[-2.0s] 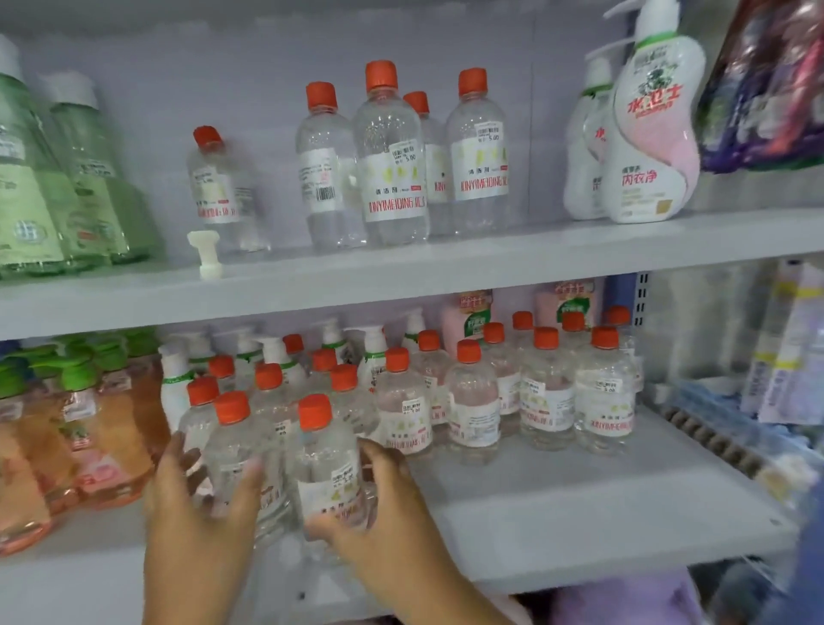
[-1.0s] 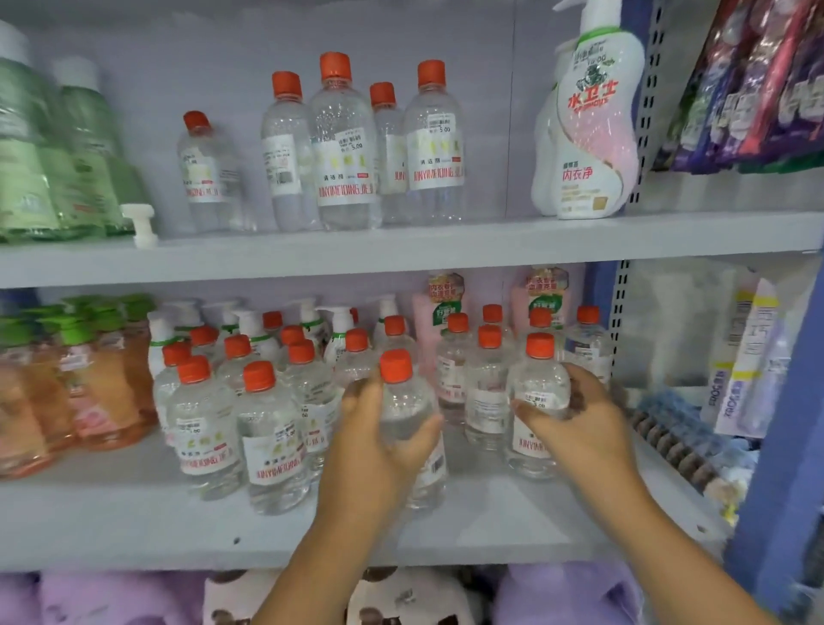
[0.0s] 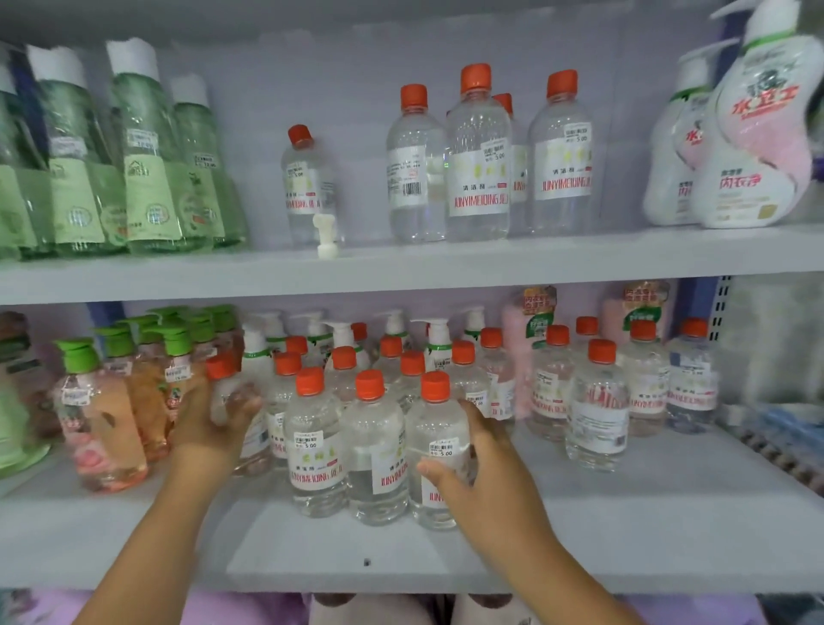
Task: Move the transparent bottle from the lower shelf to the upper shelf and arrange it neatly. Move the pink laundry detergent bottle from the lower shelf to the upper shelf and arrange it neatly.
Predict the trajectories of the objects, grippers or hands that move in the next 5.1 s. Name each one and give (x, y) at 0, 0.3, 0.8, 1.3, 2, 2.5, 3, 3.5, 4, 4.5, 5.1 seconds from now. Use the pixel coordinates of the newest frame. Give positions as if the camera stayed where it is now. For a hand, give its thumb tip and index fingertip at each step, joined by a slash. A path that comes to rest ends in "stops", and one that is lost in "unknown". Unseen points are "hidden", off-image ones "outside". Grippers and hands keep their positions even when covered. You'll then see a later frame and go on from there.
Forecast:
clear bottle with red cap: (438, 451) (447, 444) (505, 424) stops
clear bottle with red cap: (597, 406) (597, 406) (579, 424) (502, 448) (486, 459) stops
clear bottle with red cap: (554, 383) (554, 383) (554, 383) (570, 383) (756, 425) (782, 422) (790, 406) (766, 396) (614, 347) (714, 314) (714, 314)
clear bottle with red cap: (583, 344) (583, 344) (583, 344) (583, 344) (583, 344) (583, 344) (583, 344) (583, 344) (583, 344) (618, 377) (614, 351)
pink detergent pump bottle: (528, 341) (528, 341) (528, 341) (528, 341) (540, 352) (522, 353) (562, 361) (592, 445) (556, 447) (524, 449) (535, 451)
left hand: (260, 399)/(224, 372) (249, 394)/(223, 371) (590, 443)/(571, 367) (568, 458)/(499, 379) (568, 315)/(541, 298) (558, 333)/(535, 314) (610, 337)/(594, 310) (685, 408)/(635, 361) unknown
right hand: (414, 460)/(459, 383) (441, 448)/(468, 390) (561, 416)/(579, 374) (560, 347)/(575, 334) (696, 407)/(715, 377) (700, 412)/(726, 369) (682, 408)/(699, 361) (620, 401)/(627, 359) (527, 360)/(542, 336) (583, 365)/(607, 316) (559, 367)/(560, 338)

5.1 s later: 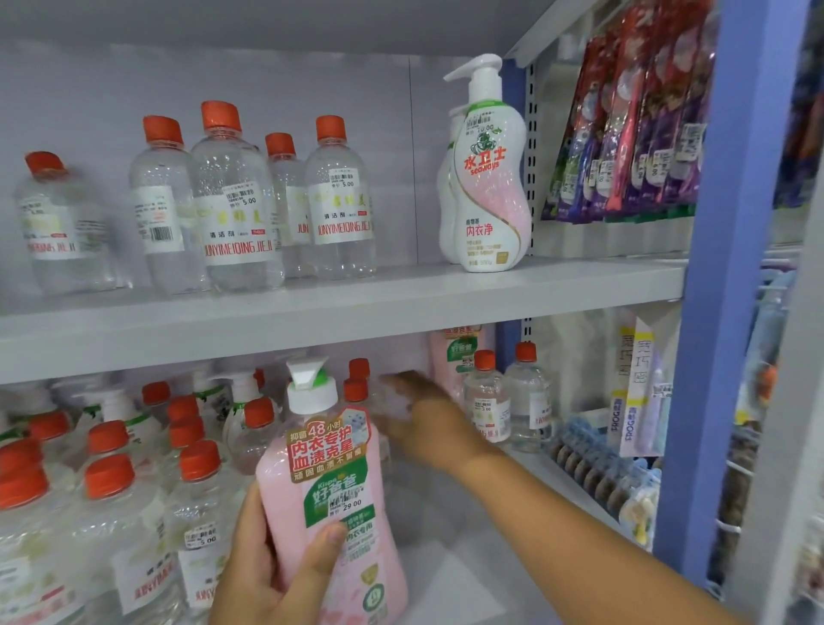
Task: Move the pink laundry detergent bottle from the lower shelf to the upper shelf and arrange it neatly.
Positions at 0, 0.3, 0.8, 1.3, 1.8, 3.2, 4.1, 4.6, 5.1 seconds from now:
clear bottle with red cap: (487, 402) (484, 406) (414, 415) (414, 415) (414, 415) hidden hidden hidden hidden
clear bottle with red cap: (528, 397) (528, 397) (528, 397) (468, 431) (407, 459) hidden hidden hidden hidden
pink detergent pump bottle: (332, 515) (337, 513) (348, 514) (361, 517) (363, 511) outside hidden hidden hidden
pink detergent pump bottle: (458, 367) (458, 367) (458, 367) (458, 367) (465, 374) outside hidden hidden hidden
left hand: (357, 532)/(306, 462) (357, 550)/(324, 462) (360, 547)/(326, 458) (379, 541)/(348, 470) (378, 541)/(344, 458) outside unknown
right hand: (368, 413)/(376, 379) (455, 405)/(490, 374) (424, 383)/(438, 361) (442, 434)/(468, 393) (458, 351)/(474, 355) outside unknown

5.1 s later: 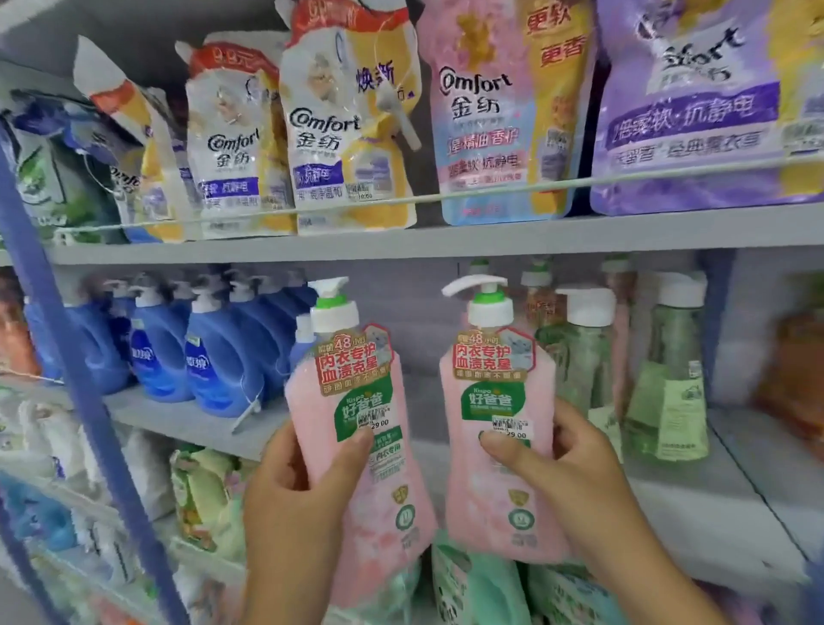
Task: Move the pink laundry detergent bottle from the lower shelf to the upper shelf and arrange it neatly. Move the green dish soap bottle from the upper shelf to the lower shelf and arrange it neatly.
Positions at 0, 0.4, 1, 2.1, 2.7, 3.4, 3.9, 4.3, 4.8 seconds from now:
pink detergent pump bottle: (358, 457) (381, 385) (418, 355) stops
pink detergent pump bottle: (500, 438) (461, 385) (457, 371) (451, 367) (451, 367) (472, 377) stops
pink detergent pump bottle: (538, 316) (538, 316) (538, 316) (538, 316) (538, 316) (538, 316) (538, 316) (538, 316) (532, 349)
pink detergent pump bottle: (618, 329) (618, 329) (618, 329) (618, 329) (618, 329) (600, 350) (642, 357) (649, 348) (624, 330)
green soap bottle with white pump: (587, 380) (587, 380) (587, 380) (344, 403) (277, 367) (309, 347) stops
green soap bottle with white pump: (669, 371) (669, 371) (669, 371) (471, 412) (370, 383) stops
left hand: (383, 450)/(347, 412) (392, 385)/(373, 359) (429, 344)/(417, 339) (377, 411)/(352, 386) (306, 381)/(284, 364) (493, 416)/(448, 357) (487, 430)/(459, 376) (498, 440)/(460, 381) (481, 417)/(454, 369)
right hand: (479, 448)/(500, 407) (447, 387)/(473, 369) (476, 381)/(517, 353) (442, 414)/(460, 371) (347, 375)/(389, 341) (577, 355)/(605, 329) (607, 370)/(663, 348) (609, 358)/(683, 346) (498, 382)/(555, 323)

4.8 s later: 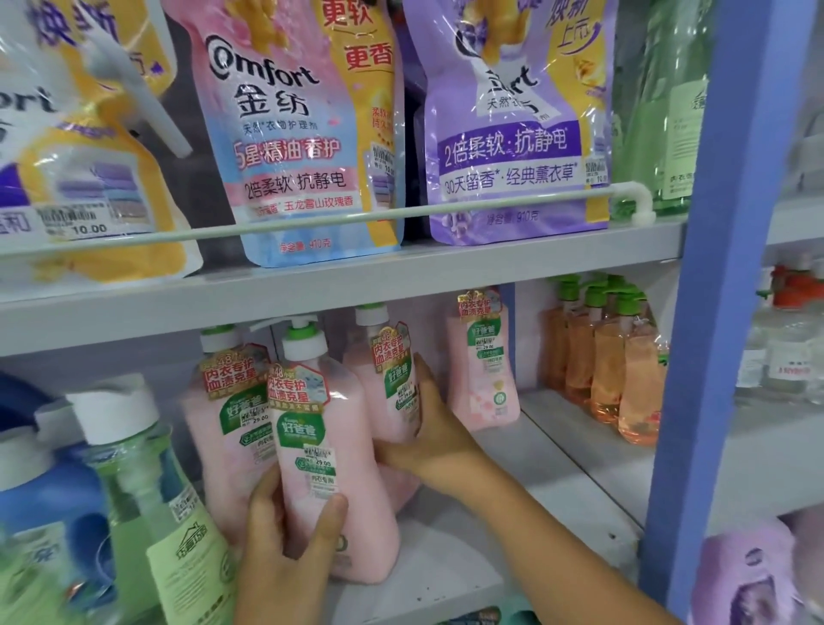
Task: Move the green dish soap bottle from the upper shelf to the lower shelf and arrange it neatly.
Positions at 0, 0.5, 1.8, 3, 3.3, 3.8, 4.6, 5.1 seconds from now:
pink detergent pump bottle: (232, 432) (232, 432) (232, 432) (232, 432) (232, 432) (244, 420) (294, 422) (301, 426)
pink detergent pump bottle: (331, 460) (353, 454) (524, 395) stops
pink detergent pump bottle: (389, 399) (487, 384) (478, 367) stops
pink detergent pump bottle: hidden (378, 367) (378, 367) (411, 369) (413, 369) (403, 354) stops
pink detergent pump bottle: hidden hidden (314, 397) (314, 397) (314, 397) (314, 397) (382, 411) (412, 389)
left hand: (349, 508)/(296, 451) (374, 513)/(328, 448) (429, 439)/(445, 393) (392, 376)/(393, 359) (398, 386)/(388, 366) (275, 429)/(202, 385) (303, 436)/(247, 411) (302, 424)/(259, 401)
right hand: (355, 449)/(397, 358) (450, 406)/(511, 359) (489, 446)/(543, 370) (493, 434)/(542, 372) (488, 435)/(541, 372) (313, 378)/(343, 335) (325, 417)/(423, 352) (369, 407)/(453, 364)

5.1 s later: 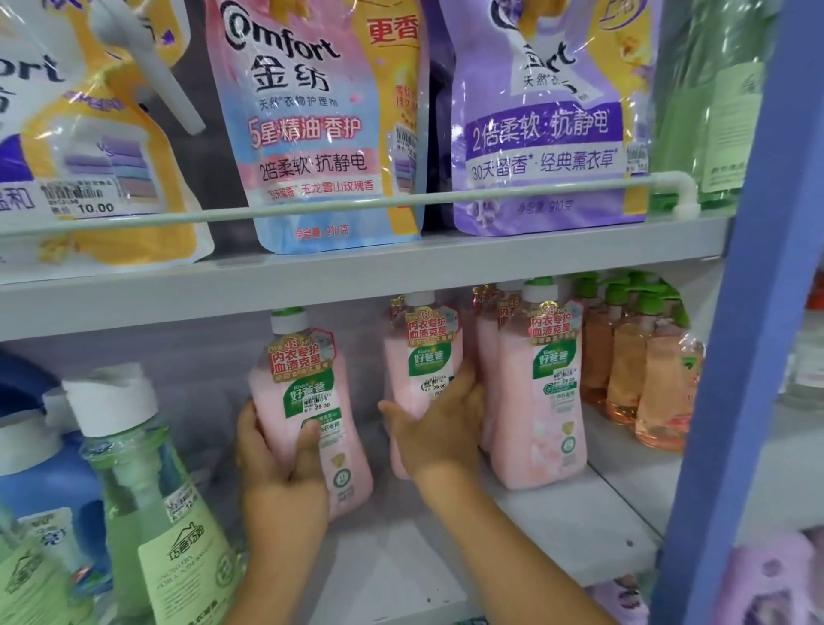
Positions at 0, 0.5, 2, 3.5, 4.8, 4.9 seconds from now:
pink detergent pump bottle: (310, 419) (322, 424) (435, 403) stops
pink detergent pump bottle: (538, 390) (538, 390) (533, 385) (537, 363) stops
green soap bottle with white pump: (26, 573) (26, 573) (26, 573) outside hidden hidden
green soap bottle with white pump: (154, 515) (154, 515) (154, 515) (177, 501) outside outside
left hand: (312, 417)/(269, 392) (316, 435)/(284, 399) (432, 408)/(414, 379) outside unknown
right hand: (380, 402)/(467, 360) (389, 390)/(476, 357) (502, 431)/(562, 378) (74, 577)/(145, 493) unknown

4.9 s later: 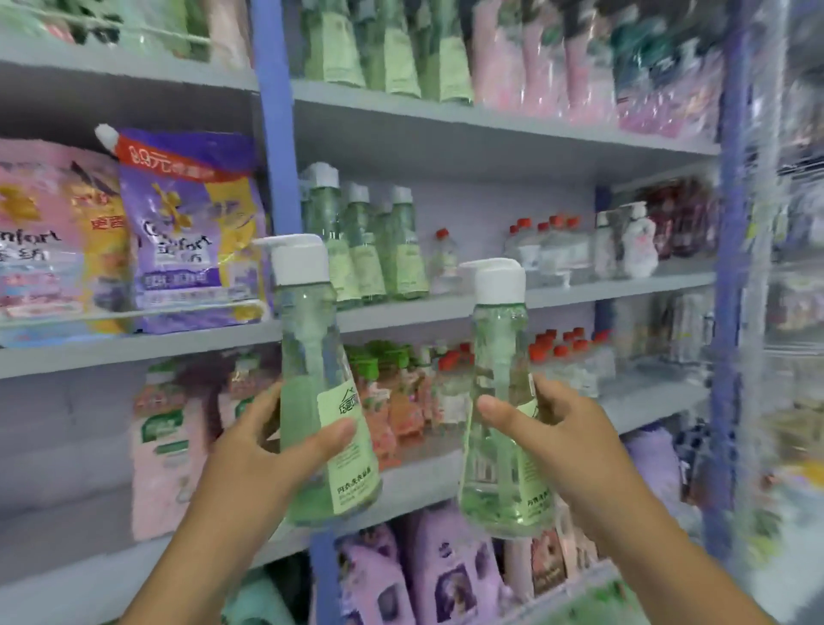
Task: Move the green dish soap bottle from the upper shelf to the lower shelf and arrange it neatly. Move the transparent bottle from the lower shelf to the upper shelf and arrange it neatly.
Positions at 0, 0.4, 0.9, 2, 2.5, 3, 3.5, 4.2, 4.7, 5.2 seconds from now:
green soap bottle with white pump: (319, 387) (463, 249) (419, 239) (386, 245) stops
green soap bottle with white pump: (505, 402) (584, 270) (487, 228) (426, 244) stops
left hand: (344, 440)/(319, 381) (503, 276)/(457, 247) (447, 246)/(413, 239) (407, 260)/(371, 248) (407, 260)/(359, 237) (400, 258)/(378, 242) (400, 259)/(367, 240) (343, 268)/(320, 263) (394, 250)/(363, 218) (501, 232)/(472, 229)
right hand: (477, 402)/(484, 378) (578, 254)/(562, 252) (481, 216)/(477, 228) (424, 274)/(429, 254) (423, 275)/(430, 258) (422, 274)/(430, 259) (421, 280)/(426, 258) (422, 277)/(426, 259) (434, 263)/(437, 254) (563, 214)/(564, 208)

